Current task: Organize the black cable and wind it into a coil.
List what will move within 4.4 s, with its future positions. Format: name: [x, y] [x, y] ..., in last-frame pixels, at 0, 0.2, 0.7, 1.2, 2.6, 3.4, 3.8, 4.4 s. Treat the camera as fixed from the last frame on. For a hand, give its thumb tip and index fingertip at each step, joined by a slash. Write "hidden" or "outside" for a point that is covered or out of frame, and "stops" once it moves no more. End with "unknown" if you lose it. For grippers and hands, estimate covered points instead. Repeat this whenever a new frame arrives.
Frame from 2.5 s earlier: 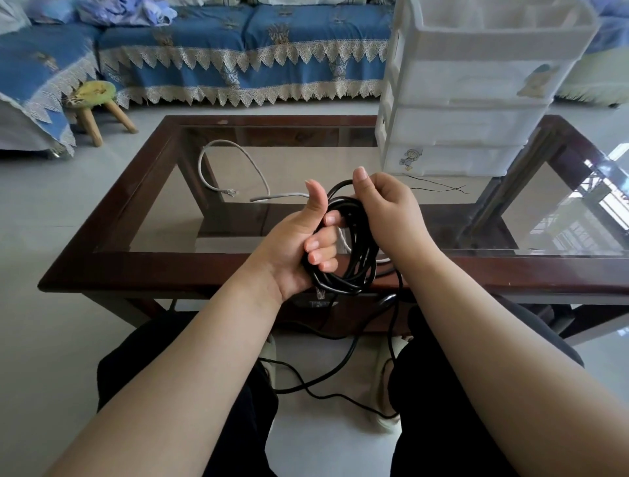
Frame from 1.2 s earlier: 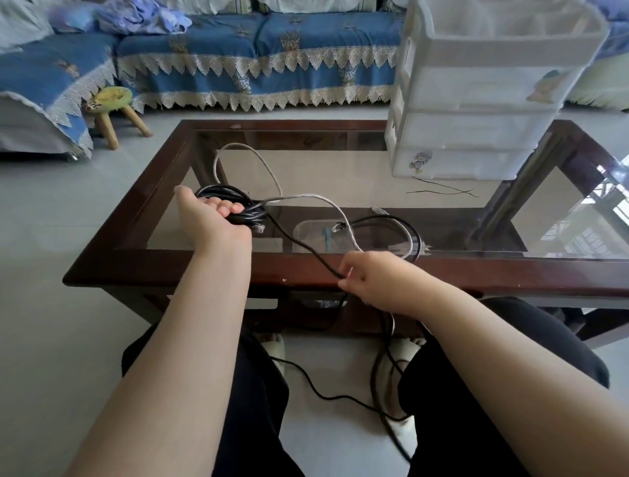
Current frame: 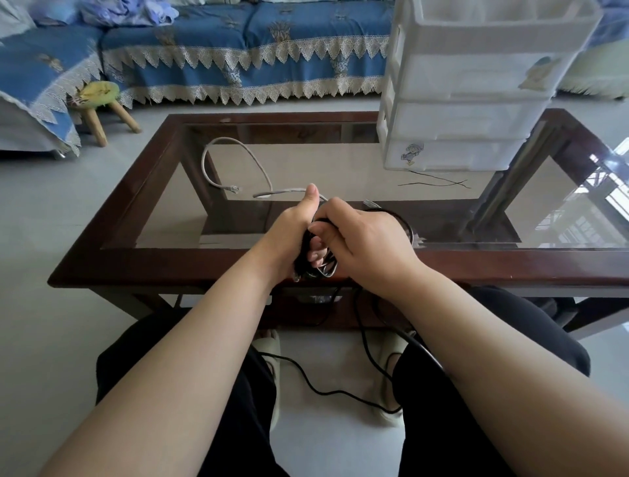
black cable: [314, 258] [323, 249] [340, 247] [335, 246] [299, 229] [288, 214] [302, 219] [293, 212]
left hand: [316, 183]/[319, 239] [316, 183]/[348, 242] [332, 192]/[338, 247] [335, 191]/[309, 230] [284, 175]/[274, 216] [251, 158]/[249, 205] [272, 161]/[265, 210] [241, 151]/[245, 197]
right hand: [313, 220]/[321, 219] [316, 214]/[348, 205] [336, 215]/[345, 210] [360, 224]/[348, 206] [388, 192]/[383, 176] [365, 231]/[370, 217] [317, 239]/[324, 250] [328, 216]/[339, 231]

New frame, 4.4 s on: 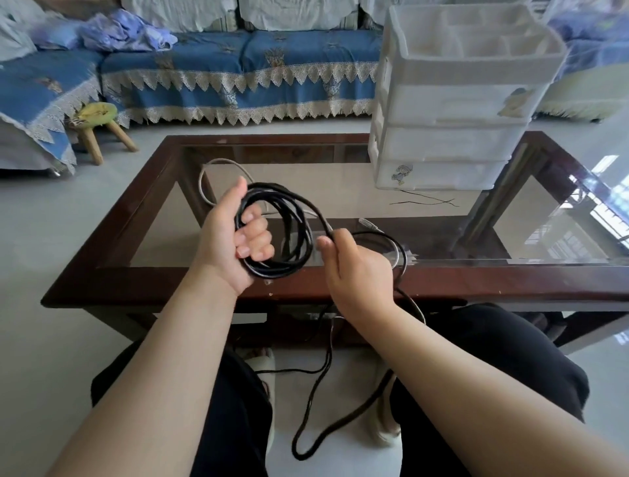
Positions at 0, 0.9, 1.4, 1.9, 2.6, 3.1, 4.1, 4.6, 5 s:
black cable: [289, 232] [295, 235] [232, 215] [254, 213] [294, 224] [263, 228] [302, 279] [313, 286] [315, 285]
left hand: [239, 175]/[243, 219] [252, 178]/[256, 223] [170, 193]/[206, 203] [221, 166]/[236, 209] [275, 177]/[281, 226] [245, 182]/[250, 219] [310, 214]/[304, 255] [308, 207]/[303, 250] [307, 201]/[297, 255]
right hand: [322, 236]/[334, 250] [329, 238]/[327, 264] [343, 300]/[320, 258] [294, 312]/[299, 309] [293, 285]/[299, 306] [321, 302]/[325, 301] [303, 243]/[303, 276] [303, 235]/[318, 243] [297, 238]/[342, 252]

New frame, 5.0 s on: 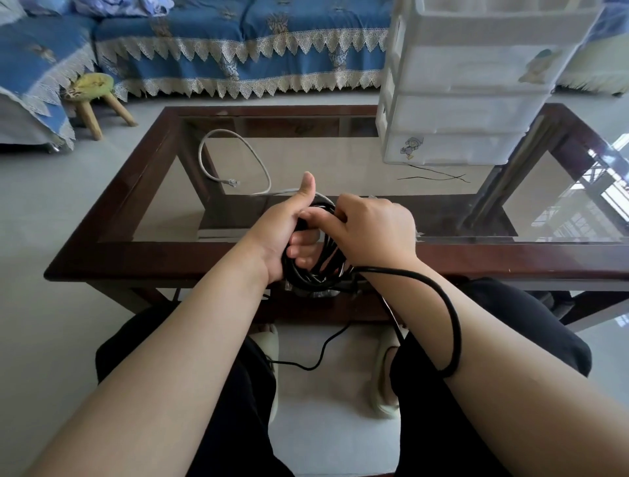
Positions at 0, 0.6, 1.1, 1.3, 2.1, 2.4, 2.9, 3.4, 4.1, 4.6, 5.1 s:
black cable: [320, 260] [323, 258] [235, 182] [223, 188] [240, 203] [226, 196] [290, 209] [322, 222] [264, 187] [251, 178] [281, 175]
left hand: [312, 171]/[302, 228] [339, 211]/[305, 239] [166, 142]/[194, 179] [155, 152]/[186, 185] [196, 161]/[232, 175] [167, 160]/[202, 176] [258, 156]/[258, 205] [284, 160]/[283, 209] [201, 166]/[233, 190] [201, 134]/[232, 171] [266, 138]/[277, 180]
right hand: [302, 210]/[349, 226] [350, 202]/[347, 195] [370, 193]/[346, 231] [367, 182]/[345, 211] [435, 142]/[427, 166] [366, 241]/[385, 264] [383, 236]/[399, 212] [341, 186]/[344, 221] [321, 257]/[322, 232] [323, 261]/[303, 248] [333, 248]/[316, 251]

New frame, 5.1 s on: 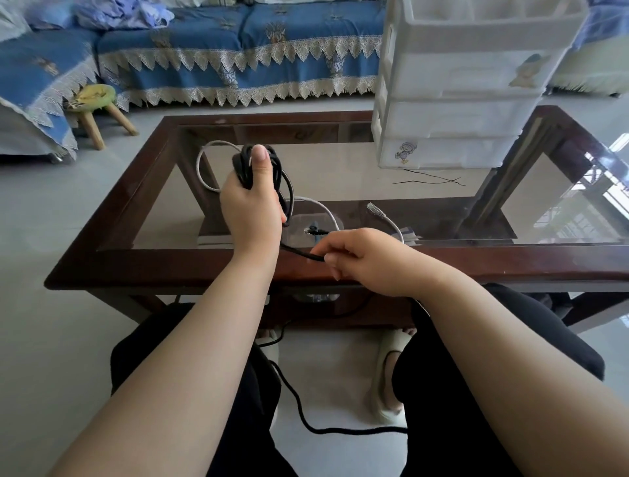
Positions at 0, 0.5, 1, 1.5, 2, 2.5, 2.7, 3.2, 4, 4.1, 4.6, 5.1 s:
black cable: [273, 182] [320, 249] [342, 270] [354, 268] [333, 224] [245, 189] [231, 183] [241, 181] [343, 260] [343, 259] [347, 244] [340, 231]
left hand: [257, 147]/[270, 187] [296, 187]/[325, 240] [328, 193]/[336, 253] [351, 211]/[334, 253] [313, 198]/[286, 214] [215, 177]/[205, 198] [212, 174]/[208, 184] [233, 166]/[231, 171] [316, 181]/[345, 248] [318, 181]/[356, 249] [351, 235]/[340, 243] [332, 215]/[312, 234]
right hand: [326, 253]/[309, 256] [322, 219]/[326, 222] [324, 219]/[361, 218] [336, 190]/[365, 231] [360, 188]/[386, 215] [347, 231]/[348, 228] [326, 286]/[304, 256] [311, 263]/[311, 264] [331, 192]/[350, 200] [331, 190]/[352, 200] [339, 184]/[372, 211] [356, 176]/[363, 203]

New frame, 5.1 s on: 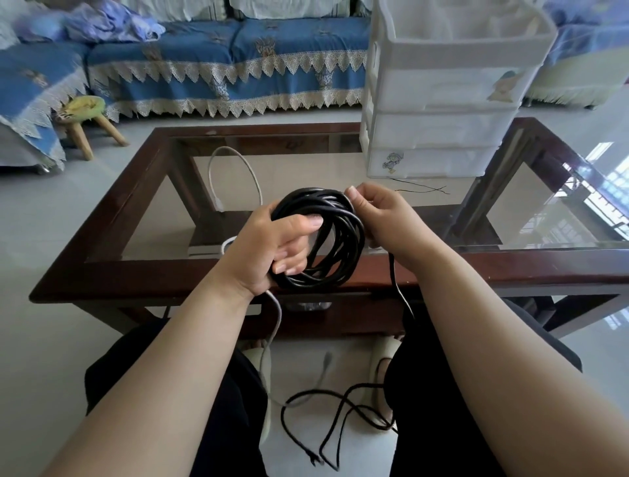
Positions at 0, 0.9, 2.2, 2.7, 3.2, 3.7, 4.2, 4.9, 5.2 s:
black cable: [328, 239] [244, 207] [324, 273] [325, 281] [340, 265] [331, 242] [261, 197] [266, 208] [318, 224]
left hand: [320, 223]/[301, 242] [218, 189]/[218, 201] [314, 188]/[323, 265] [354, 269]/[333, 273] [353, 230]/[329, 251] [316, 193]/[301, 230] [210, 167]/[224, 191] [235, 162]/[247, 195] [293, 177]/[307, 223]
right hand: [343, 186]/[350, 212] [317, 260]/[309, 236] [311, 248]/[325, 228] [318, 240]/[336, 235] [336, 197]/[360, 226] [357, 181]/[350, 206] [358, 206]/[363, 214] [309, 254]/[315, 253] [293, 264]/[292, 266]

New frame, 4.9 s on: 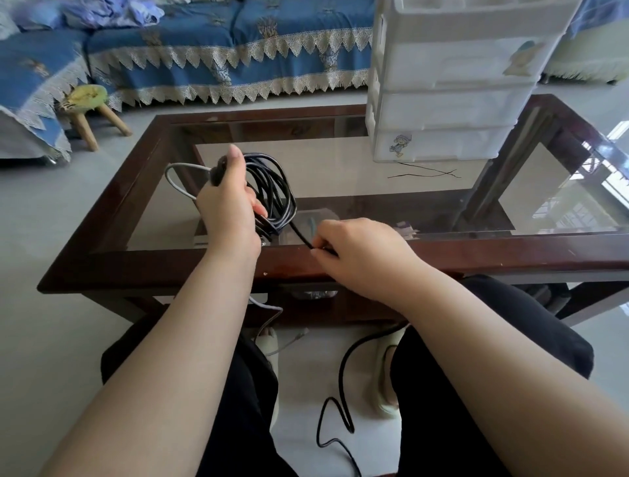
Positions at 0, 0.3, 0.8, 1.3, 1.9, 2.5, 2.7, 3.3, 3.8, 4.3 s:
black cable: [267, 195] [321, 211] [327, 274] [332, 275] [335, 273] [337, 270] [343, 261] [346, 238] [290, 187] [256, 197]
left hand: [233, 147]/[247, 182] [294, 162]/[310, 211] [311, 205]/[332, 226] [317, 201]/[325, 238] [312, 183]/[309, 246] [360, 249]/[338, 254] [355, 231]/[335, 244] [331, 182]/[321, 225] [232, 142]/[253, 177] [199, 157]/[224, 186]
right hand: [312, 242]/[318, 241] [296, 253]/[295, 255] [285, 256]/[314, 221] [306, 240]/[322, 229] [304, 235]/[334, 220] [333, 224]/[349, 227] [335, 202]/[349, 209] [348, 176]/[355, 184] [338, 196]/[363, 233] [324, 228]/[334, 236]

